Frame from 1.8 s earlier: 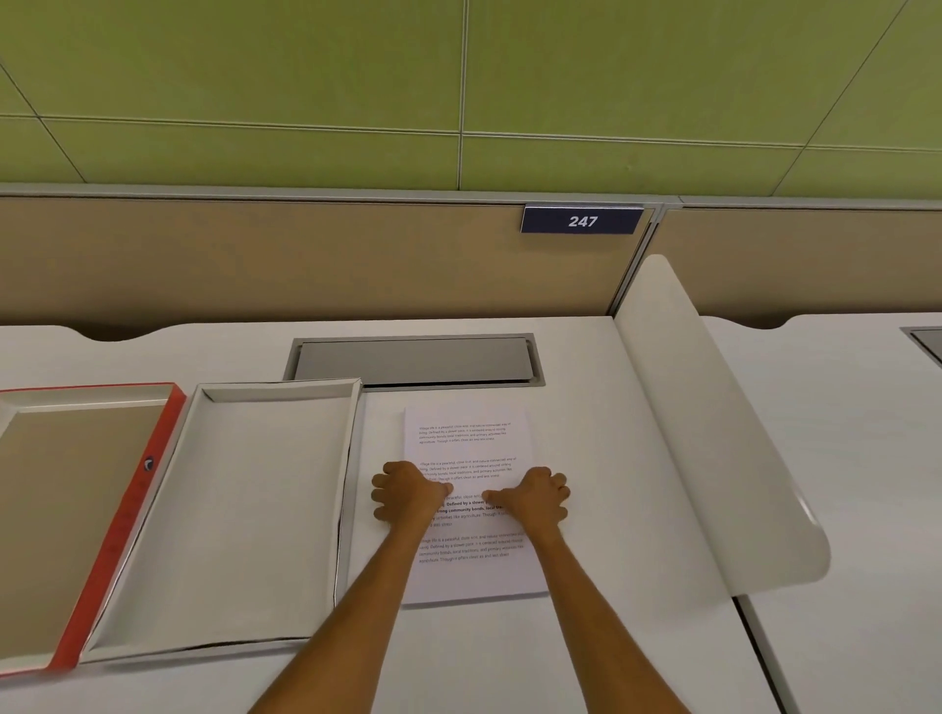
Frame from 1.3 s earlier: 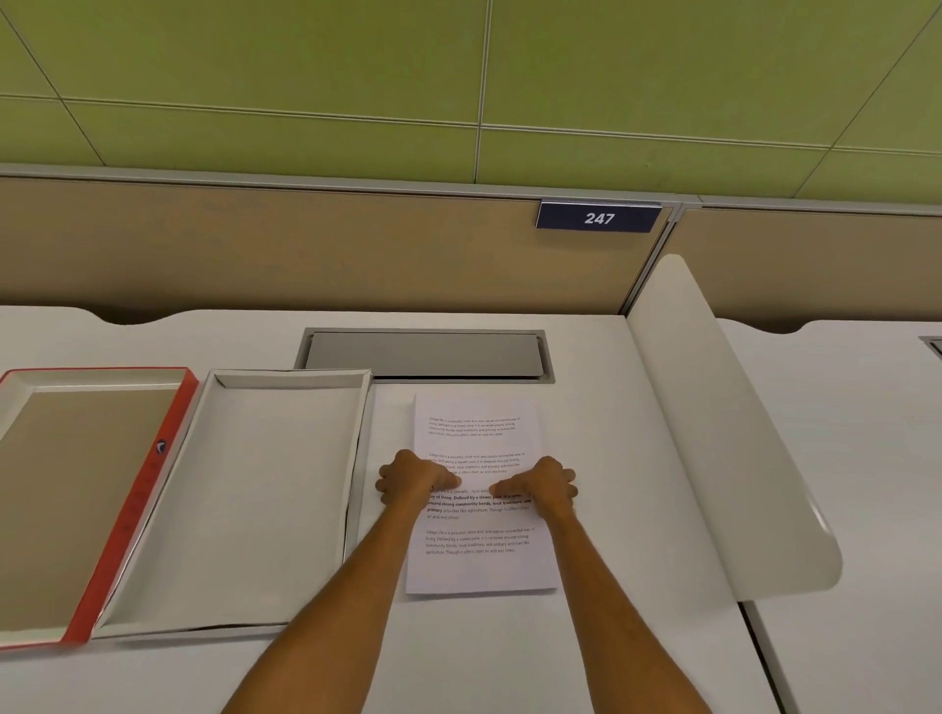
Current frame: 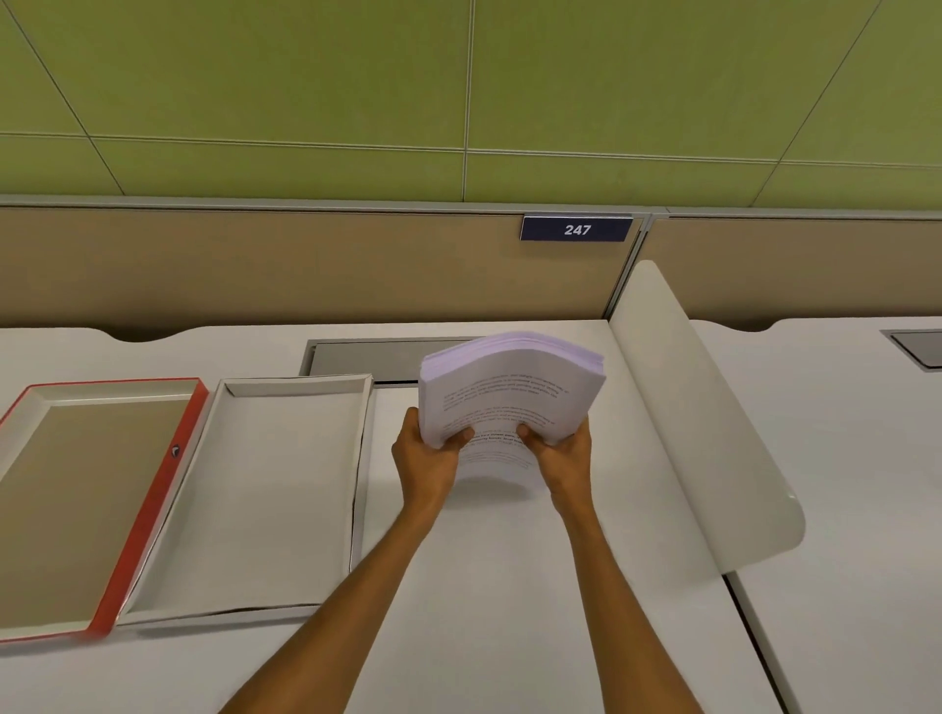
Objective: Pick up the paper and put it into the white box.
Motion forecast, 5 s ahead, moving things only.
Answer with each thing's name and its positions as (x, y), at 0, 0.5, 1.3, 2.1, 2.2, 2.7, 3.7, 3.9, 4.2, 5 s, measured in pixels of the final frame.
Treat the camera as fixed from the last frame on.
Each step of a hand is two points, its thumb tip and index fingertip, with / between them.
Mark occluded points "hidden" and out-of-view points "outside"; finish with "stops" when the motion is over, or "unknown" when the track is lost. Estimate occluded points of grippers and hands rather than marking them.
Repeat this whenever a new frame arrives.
stack of printed paper: (500, 417) (496, 428) (489, 433) (428, 455) (397, 459) (270, 481) (258, 475) stops
left hand: (472, 428)/(441, 409) (471, 444)/(436, 416) (465, 436)/(437, 421) (404, 440)/(383, 435) (378, 443)/(357, 440) (255, 468)/(236, 465) (240, 464)/(226, 458) (244, 465)/(231, 460) (246, 466)/(232, 462) (240, 472)/(220, 473)
right hand: (518, 429)/(556, 405) (515, 442)/(549, 412) (511, 432)/(543, 414) (450, 438)/(481, 437) (424, 443)/(458, 439) (303, 460)/(330, 457) (293, 462)/(321, 456) (296, 463)/(326, 457) (297, 464)/(328, 458) (306, 465)/(333, 458)

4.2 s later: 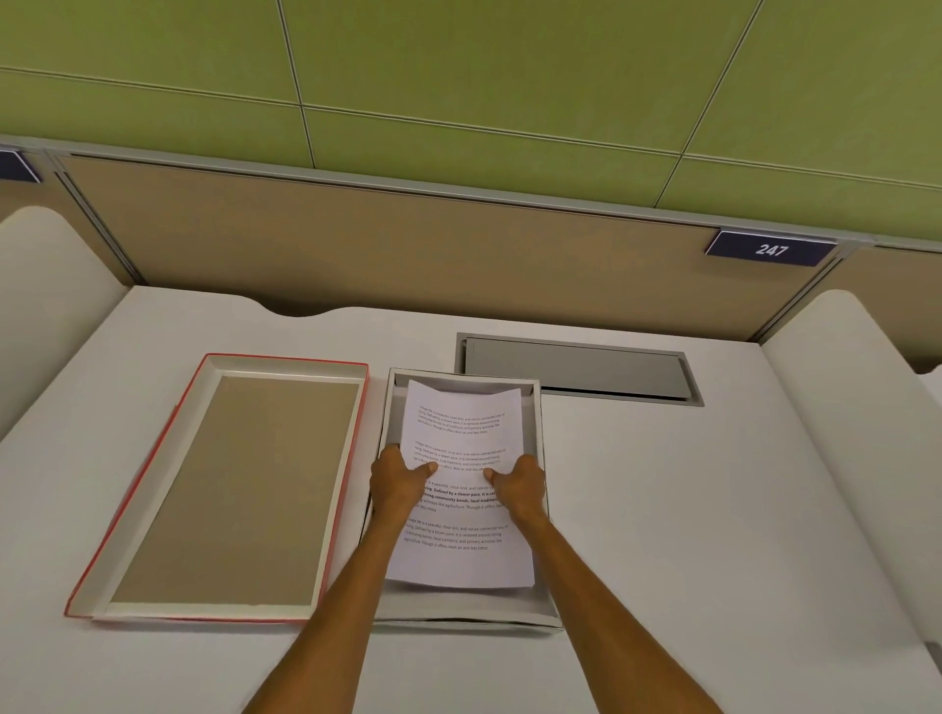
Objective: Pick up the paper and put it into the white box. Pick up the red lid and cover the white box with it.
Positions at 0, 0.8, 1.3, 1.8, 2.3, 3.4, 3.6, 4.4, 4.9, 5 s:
red box lid: (243, 477) (243, 477) (243, 477) (243, 477) (243, 477) (243, 477) (243, 477) (255, 480) (231, 476) (229, 463)
left hand: (436, 466)/(416, 459) (431, 472)/(407, 470) (434, 472)/(408, 470) (476, 558)/(475, 572) (468, 567)/(460, 564) (455, 562)/(452, 557) (435, 554)/(437, 561) (147, 501)/(124, 498) (108, 476)/(80, 469) (107, 462)/(81, 452)
right hand: (485, 470)/(509, 465) (498, 473)/(522, 468) (493, 472)/(519, 468) (494, 408)/(506, 388) (458, 405)/(466, 395) (459, 408)/(466, 397) (454, 398)/(465, 382) (324, 514)/(334, 497) (286, 491)/(318, 475) (250, 468)/(295, 447)

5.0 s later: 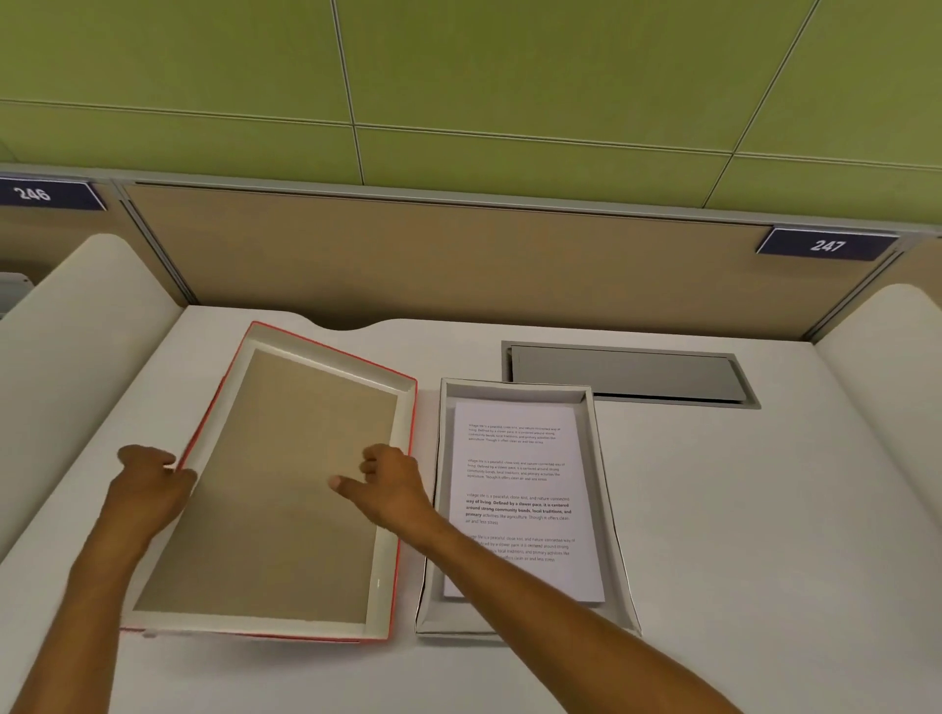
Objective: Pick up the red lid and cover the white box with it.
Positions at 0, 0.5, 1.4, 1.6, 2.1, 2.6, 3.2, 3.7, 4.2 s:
red box lid: (291, 477) (350, 470) (476, 483) (514, 482) (528, 491) (525, 497) stops
left hand: (190, 477)/(163, 468) (329, 459)/(282, 420) (386, 455)/(397, 451) (424, 453)/(414, 436) (453, 461)/(433, 439) (451, 467)/(432, 447) (496, 464)/(471, 425) (504, 476)/(475, 437) (504, 477)/(476, 440)
right hand: (327, 481)/(364, 460) (295, 425)/(303, 431) (580, 438)/(578, 415) (620, 459)/(609, 462) (622, 487)/(611, 509) (616, 489)/(604, 508) (584, 474)/(604, 435) (558, 480)/(582, 440) (558, 481)/(582, 442)

